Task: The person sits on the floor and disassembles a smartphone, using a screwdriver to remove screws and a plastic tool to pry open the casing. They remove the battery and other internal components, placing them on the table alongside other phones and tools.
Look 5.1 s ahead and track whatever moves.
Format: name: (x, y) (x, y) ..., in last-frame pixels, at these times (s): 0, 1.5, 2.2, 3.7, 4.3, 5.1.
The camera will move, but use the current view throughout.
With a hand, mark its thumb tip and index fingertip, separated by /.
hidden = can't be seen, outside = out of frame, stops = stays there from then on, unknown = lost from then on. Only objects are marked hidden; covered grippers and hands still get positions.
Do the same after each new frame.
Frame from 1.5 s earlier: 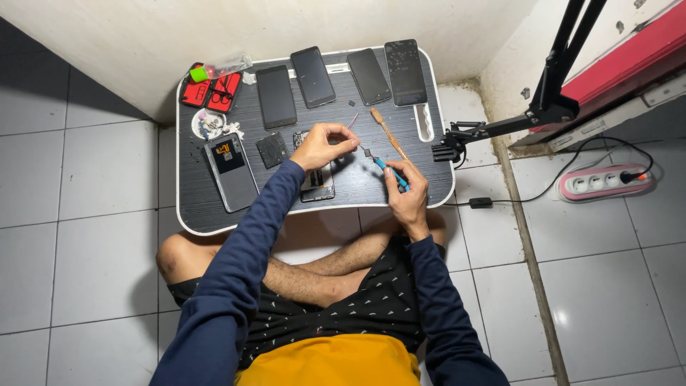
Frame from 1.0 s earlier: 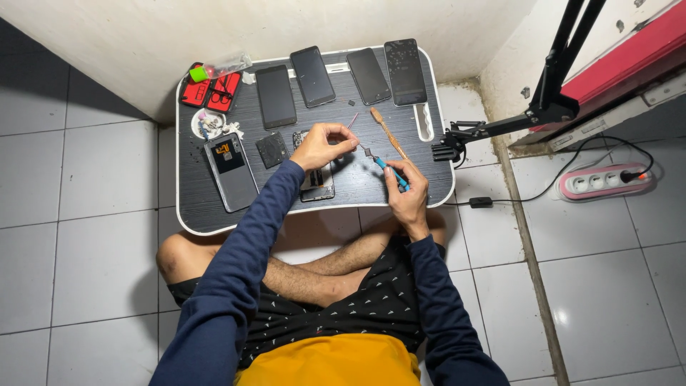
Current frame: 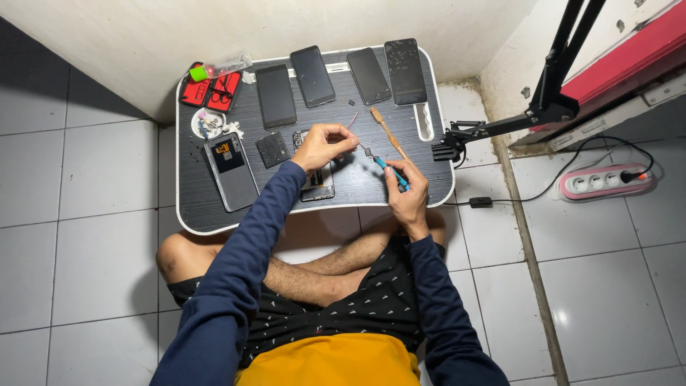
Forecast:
blue precision screwdriver: (390, 172) (379, 165) (372, 166) hidden hidden (375, 164)
dark smartphone with grey back: (312, 76) (312, 76) (312, 76) (297, 117) (319, 82) (316, 80)
left hand: (357, 143)/(356, 141) (298, 155)/(299, 140) (289, 171)/(290, 160) (273, 163)/(278, 154) (258, 197)/(265, 190) (231, 211)/(238, 202)
right hand: (388, 167)/(385, 163) (378, 165)/(380, 163) (364, 169)/(374, 162) (320, 111)/(287, 125) (308, 95)/(333, 68) (265, 111)/(296, 75)

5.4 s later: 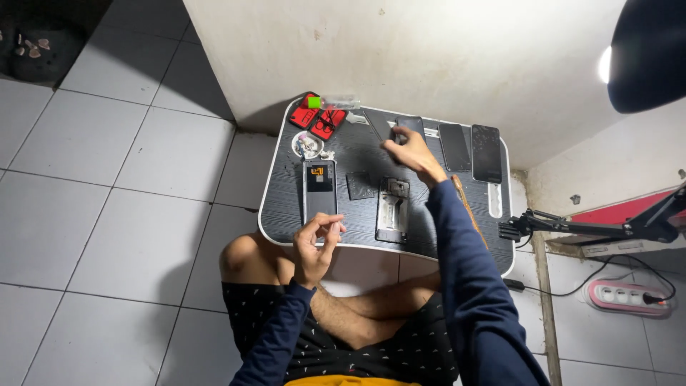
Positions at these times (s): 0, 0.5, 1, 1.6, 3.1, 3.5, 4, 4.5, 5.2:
rose-gold smartphone: (381, 131) (414, 243) (362, 275) (286, 241) (280, 195) (280, 195) (279, 195) stops
left hand: (338, 223)/(344, 217) (387, 221)/(383, 215) (355, 258)/(353, 229) (278, 227)/(280, 230) (275, 184)/(282, 183) (276, 184)/(281, 180) (274, 185)/(280, 183) (273, 185)/(279, 183) (266, 185)/(272, 188)
right hand: (379, 145)/(390, 133) (431, 249)/(383, 235) (366, 287)/(351, 296) (345, 282)/(349, 287) (366, 321)/(364, 319) (363, 321)/(362, 318) (361, 317)/(360, 316) (393, 302)/(380, 296) (332, 164)/(331, 153)

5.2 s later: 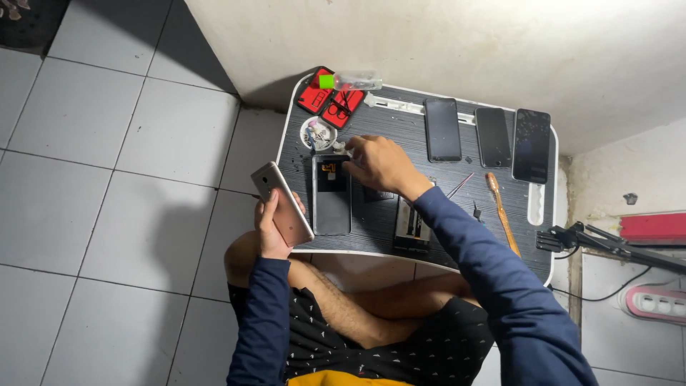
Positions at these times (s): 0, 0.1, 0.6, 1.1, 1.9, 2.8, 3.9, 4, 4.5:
phone back cover: (331, 194) (331, 194) (322, 206) stops
crumpled white tissue: (340, 147) (341, 146) (341, 154) (344, 159) stops
left hand: (273, 191)/(279, 192) (273, 191)/(279, 192) (272, 191)/(280, 190) (272, 191)/(279, 193) (273, 191)/(278, 199) (281, 201)/(292, 202) (279, 196)/(290, 195) (277, 193)/(285, 198) (276, 195)/(285, 190)
right hand: (348, 165)/(347, 151) (339, 166)/(343, 144) (340, 183)/(337, 162) (349, 165)/(344, 154) (443, 149)/(441, 138) (472, 299)/(464, 287) (478, 305)/(465, 295) (473, 255)/(463, 244) (356, 104)/(362, 98)

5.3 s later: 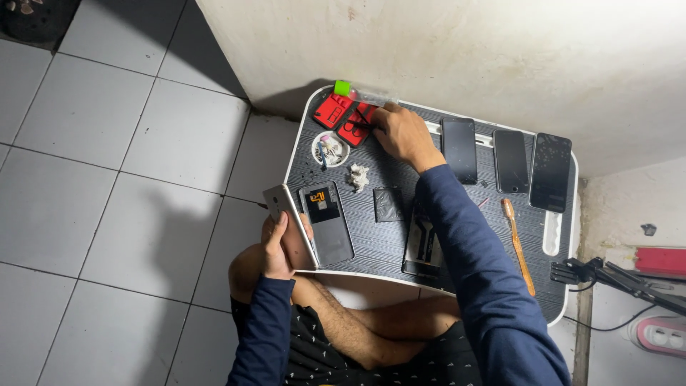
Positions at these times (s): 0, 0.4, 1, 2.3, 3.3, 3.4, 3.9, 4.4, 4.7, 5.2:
rose-gold smartphone: (290, 227) (290, 227) (291, 228) (292, 228) (289, 228) (289, 228) (289, 229) (289, 229) (305, 237) (376, 310)
small metal SIM ejector pin: hidden hidden hidden hidden hidden hidden (399, 118) (416, 110) (432, 179) (432, 309)
left hand: (284, 212)/(292, 213) (284, 211)/(289, 216) (284, 213)/(290, 213) (285, 214)/(296, 224) (282, 212)/(291, 221) (282, 213)/(290, 221) (282, 213)/(290, 224) (282, 214)/(290, 221) (299, 219)/(304, 220) (383, 292)/(381, 290)
right hand: (376, 132)/(373, 122) (390, 125)/(384, 120) (442, 111)/(443, 106) (408, 132)/(400, 125) (410, 126)/(408, 124) (406, 126)/(407, 123) (401, 120)/(408, 126) (419, 111)/(424, 115) (435, 170)/(441, 176) (435, 312)/(441, 308)

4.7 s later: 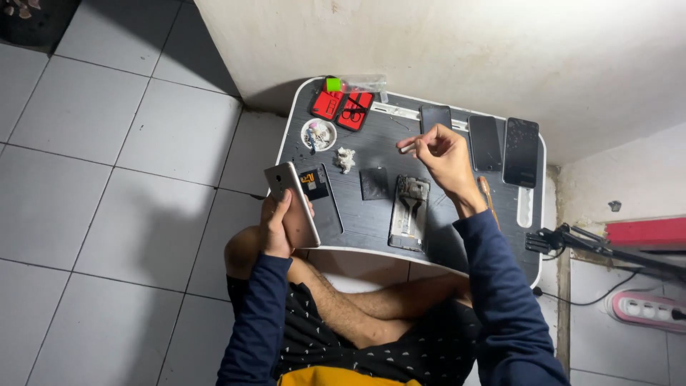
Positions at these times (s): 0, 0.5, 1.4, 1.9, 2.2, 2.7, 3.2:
rose-gold smartphone: (293, 206) (358, 259) (402, 302) (405, 302) (405, 299) (398, 287) (342, 242)
small metal SIM ejector pin: (407, 148) (410, 258) (436, 297) (437, 298) (434, 293) (431, 275) (400, 165)
left hand: (287, 189)/(292, 192) (363, 240)/(363, 241) (413, 286)/(411, 287) (423, 284)/(418, 287) (426, 280)/(419, 280) (416, 264)/(414, 267) (348, 228)/(352, 224)
right hand: (409, 140)/(415, 145) (412, 260)/(417, 257) (443, 303)/(441, 297) (445, 305)/(445, 299) (442, 300)/(440, 295) (438, 282)/(433, 276) (392, 164)/(391, 160)

